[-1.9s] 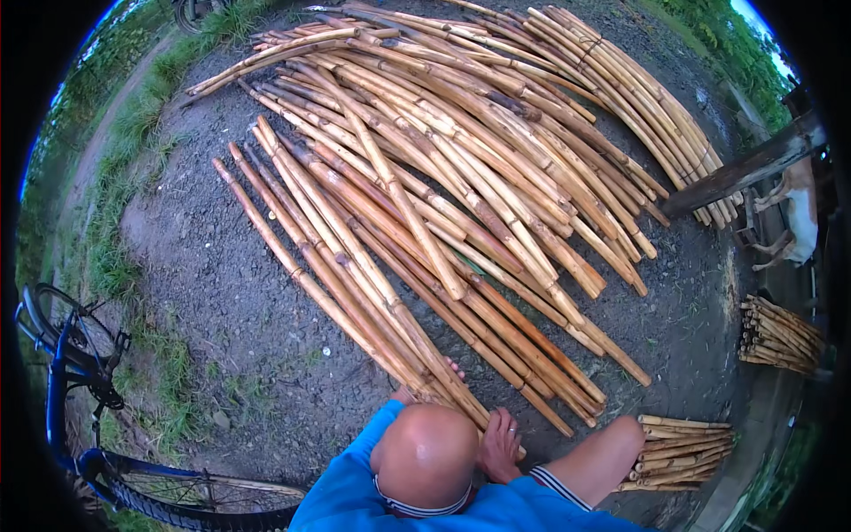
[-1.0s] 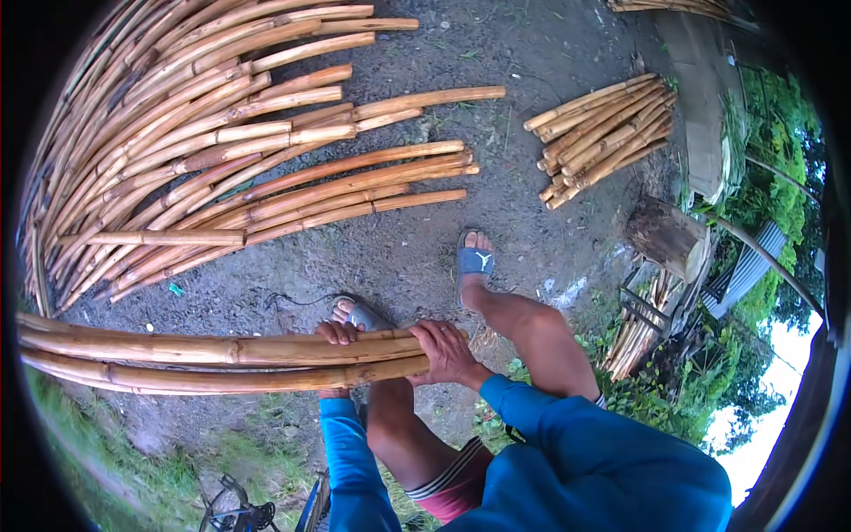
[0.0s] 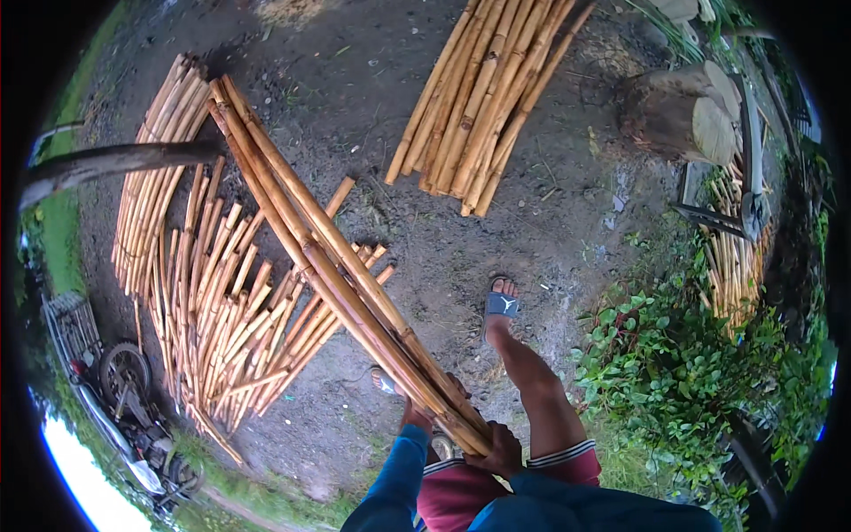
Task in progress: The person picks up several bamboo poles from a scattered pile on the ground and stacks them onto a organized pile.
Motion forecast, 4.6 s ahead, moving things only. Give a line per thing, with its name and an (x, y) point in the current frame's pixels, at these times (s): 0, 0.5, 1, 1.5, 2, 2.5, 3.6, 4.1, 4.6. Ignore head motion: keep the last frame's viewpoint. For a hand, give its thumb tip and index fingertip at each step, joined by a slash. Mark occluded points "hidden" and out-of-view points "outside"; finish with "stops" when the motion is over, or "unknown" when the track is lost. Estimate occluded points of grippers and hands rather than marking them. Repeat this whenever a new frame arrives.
bundle of tan bamboo poles: (332, 273) (471, 127) (494, 81) (468, 111) (458, 124) (458, 125) hidden hidden hidden
left hand: (429, 377)/(452, 382) (454, 237)/(483, 256) (462, 96)/(480, 124) (453, 72)/(468, 92) (468, 115)/(448, 106) (443, 132)/(431, 114) (400, 339)/(421, 344) (469, 372)/(485, 352) (418, 398)/(435, 388)
right hand: (469, 457)/(490, 427) (462, 361)/(497, 342) (446, 196)/(472, 203) (447, 150)/(455, 167) (490, 162)/(493, 176) (474, 171)/(495, 179) (525, 253)/(529, 269) (532, 260)/(543, 260) (450, 321)/(470, 314)

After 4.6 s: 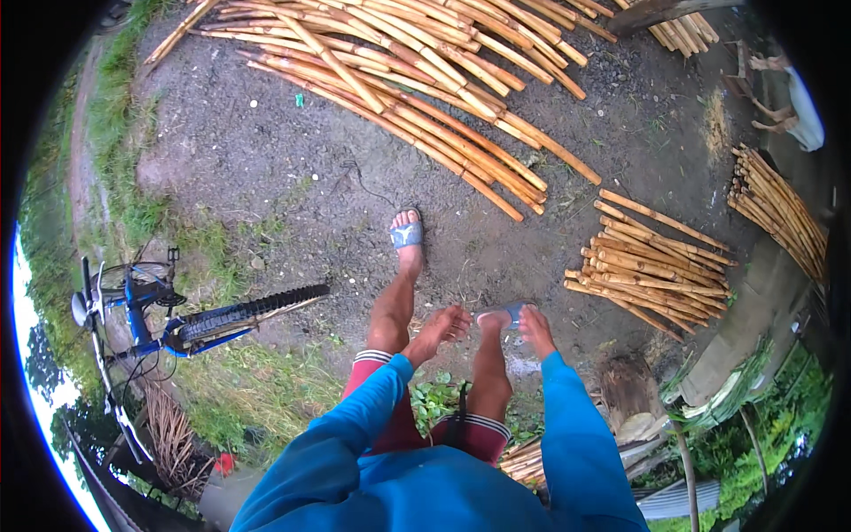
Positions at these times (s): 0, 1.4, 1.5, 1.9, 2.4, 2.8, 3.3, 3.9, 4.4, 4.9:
bundle of orange-brown bamboo poles: (415, 124) (458, 151) (466, 154) (471, 159) (458, 170) (447, 165) (441, 166) (439, 172) (419, 188) (371, 169)
left hand: (454, 308)/(467, 320) (456, 162)/(444, 155) (450, 150)/(447, 160) (459, 152)/(452, 166) (461, 184)/(472, 196) (439, 162)/(446, 169) (431, 168)/(450, 174) (422, 170)/(446, 178) (409, 188)/(441, 189) (374, 214)/(427, 216)
right hand: (525, 308)/(520, 314) (550, 171)/(546, 183) (558, 170)/(555, 181) (554, 177)/(549, 189) (539, 188)/(532, 198) (533, 187)/(530, 195) (519, 191)/(526, 196) (484, 175)/(494, 182) (466, 202)/(469, 210) (459, 243)/(459, 258)

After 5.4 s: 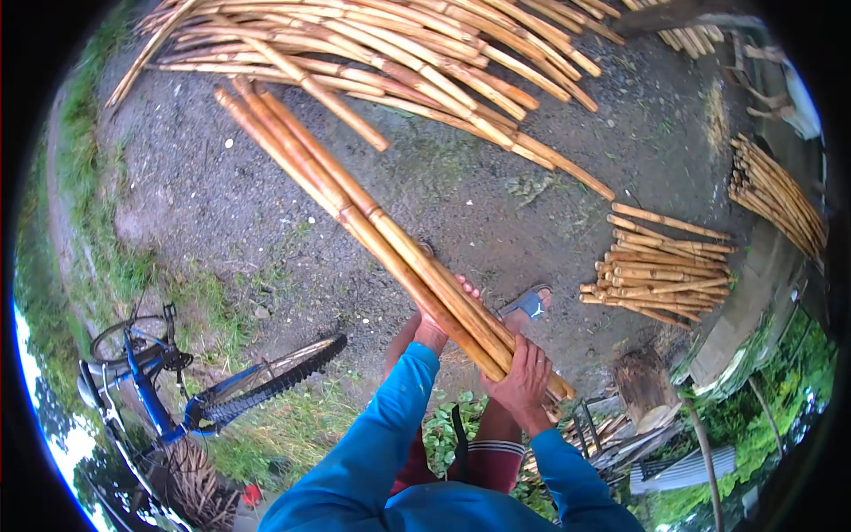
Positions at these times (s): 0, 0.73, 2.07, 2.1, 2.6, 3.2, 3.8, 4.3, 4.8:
bundle of orange-brown bamboo poles: (379, 233) (512, 338) (663, 219) (657, 218) (624, 216) (633, 233) (622, 232) (649, 247) (673, 247)
left hand: (418, 275)/(459, 280) (553, 409)/(564, 421) (691, 248)/(677, 265) (689, 246)/(675, 263) (681, 257)/(667, 238) (623, 242)/(622, 229) (600, 217)/(591, 230) (582, 216)/(561, 218) (472, 300)/(447, 311)
right hand: (488, 370)/(522, 334) (541, 474)/(569, 461) (660, 264)/(647, 274) (660, 260)/(646, 270) (650, 248)/(625, 245) (643, 243)/(650, 241) (636, 241)/(644, 238) (627, 267)/(635, 266) (520, 391)/(511, 392)

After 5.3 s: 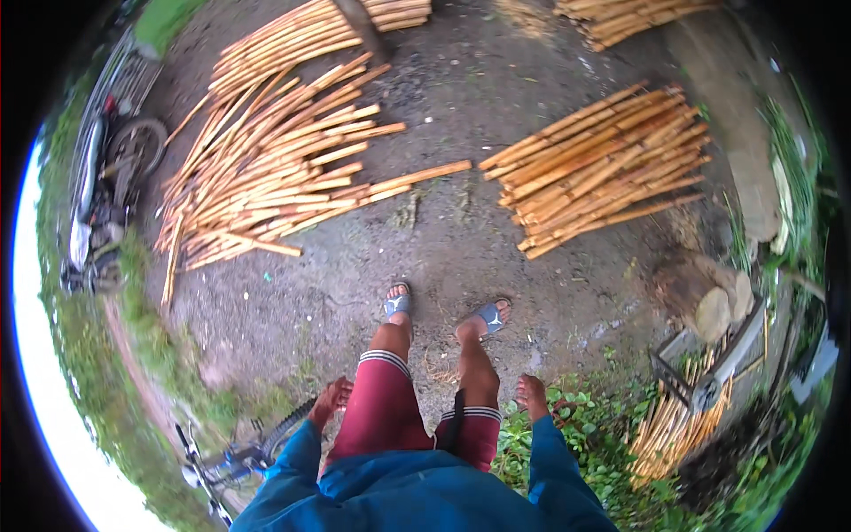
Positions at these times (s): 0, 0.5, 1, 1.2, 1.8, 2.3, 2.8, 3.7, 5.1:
bundle of pale yellow bamboo poles: hidden (230, 218) (230, 218) (230, 218) (230, 218) (230, 218) (234, 222) (253, 214) (249, 221)
left hand: (345, 379)/(353, 388) (341, 408)/(357, 412) (316, 365)/(332, 368) (310, 354)/(327, 355) (298, 315)/(315, 317) (277, 259)/(292, 265) (292, 242)/(297, 245) (313, 212)/(327, 204) (295, 228)/(307, 220)
right hand: (521, 374)/(518, 379) (472, 335)/(480, 339) (386, 284)/(401, 288) (402, 262)/(419, 267) (401, 206)/(416, 209) (322, 189)/(319, 180) (292, 189)/(290, 174) (308, 206)/(315, 192) (294, 203)/(315, 210)

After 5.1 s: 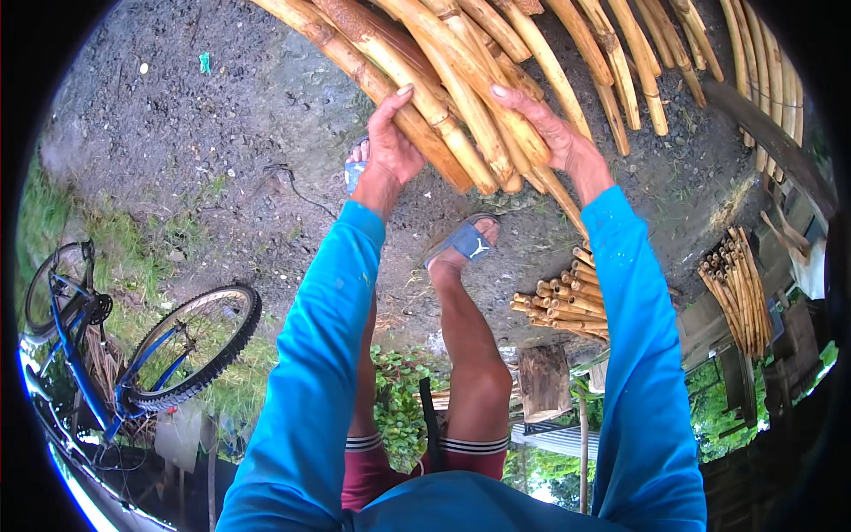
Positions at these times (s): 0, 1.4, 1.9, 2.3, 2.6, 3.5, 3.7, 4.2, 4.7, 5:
bundle of pale yellow bamboo poles: (419, 73) (375, 43) outside (343, 33) (339, 21) (263, 42) (285, 57) (517, 297) (488, 335) (410, 372)
left hand: (406, 90)/(431, 83) (355, 83)/(433, 80) (357, 96)/(420, 91) (332, 97)/(388, 83) (312, 102)/(387, 92) (298, 141)/(346, 119) (370, 207)/(397, 181) (493, 410)/(515, 382) (460, 408)/(446, 418) (384, 297)/(453, 295)
right hand: (495, 93)/(471, 102) (454, 83)/(465, 83) (475, 107)/(473, 118) (457, 89)/(448, 88) (443, 78)/(435, 79) (364, 192)/(378, 152) (447, 272)/(444, 219) (541, 453)/(537, 412) (507, 459)/(507, 419) (462, 471)/(479, 439)

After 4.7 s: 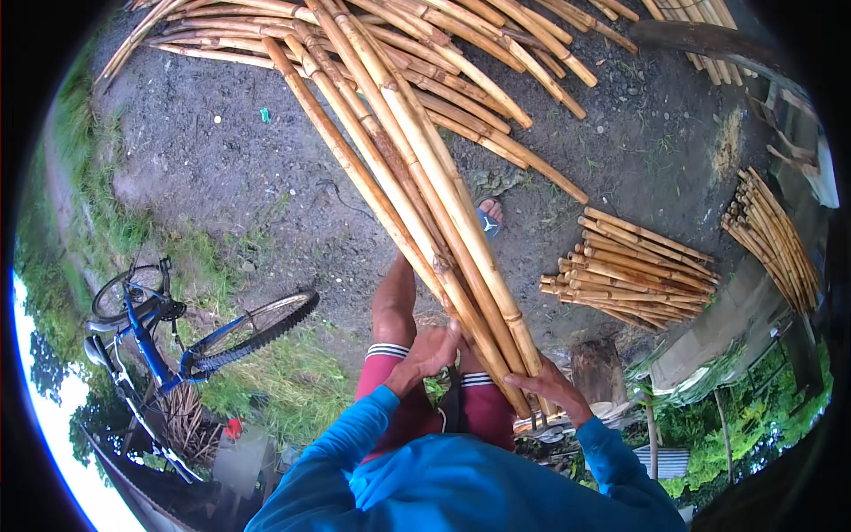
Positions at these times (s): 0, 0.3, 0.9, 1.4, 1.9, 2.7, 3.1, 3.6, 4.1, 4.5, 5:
bundle of pale yellow bamboo poles: (419, 199) (382, 195) (343, 229) (419, 292) (563, 333) (637, 328) (646, 312) (632, 276) (627, 277) (626, 281) (611, 255)
left hand: (455, 321)/(456, 351) (385, 227)/(436, 226) (383, 292)/(404, 306) (441, 346)/(453, 357) (523, 372)/(519, 380) (619, 335)/(595, 353) (660, 298)/(638, 312) (631, 296)/(639, 267) (631, 298)/(638, 269) (628, 297)/(632, 275) (561, 233)/(556, 240)
right hand: (509, 380)/(512, 349) (468, 397)/(487, 370) (417, 432)/(455, 409) (434, 443)/(468, 426) (441, 443)/(457, 433) (534, 374)/(526, 370) (595, 314)/(580, 308) (594, 276)/(575, 281) (595, 275)/(573, 282) (595, 279)/(571, 284) (598, 284)/(573, 282)

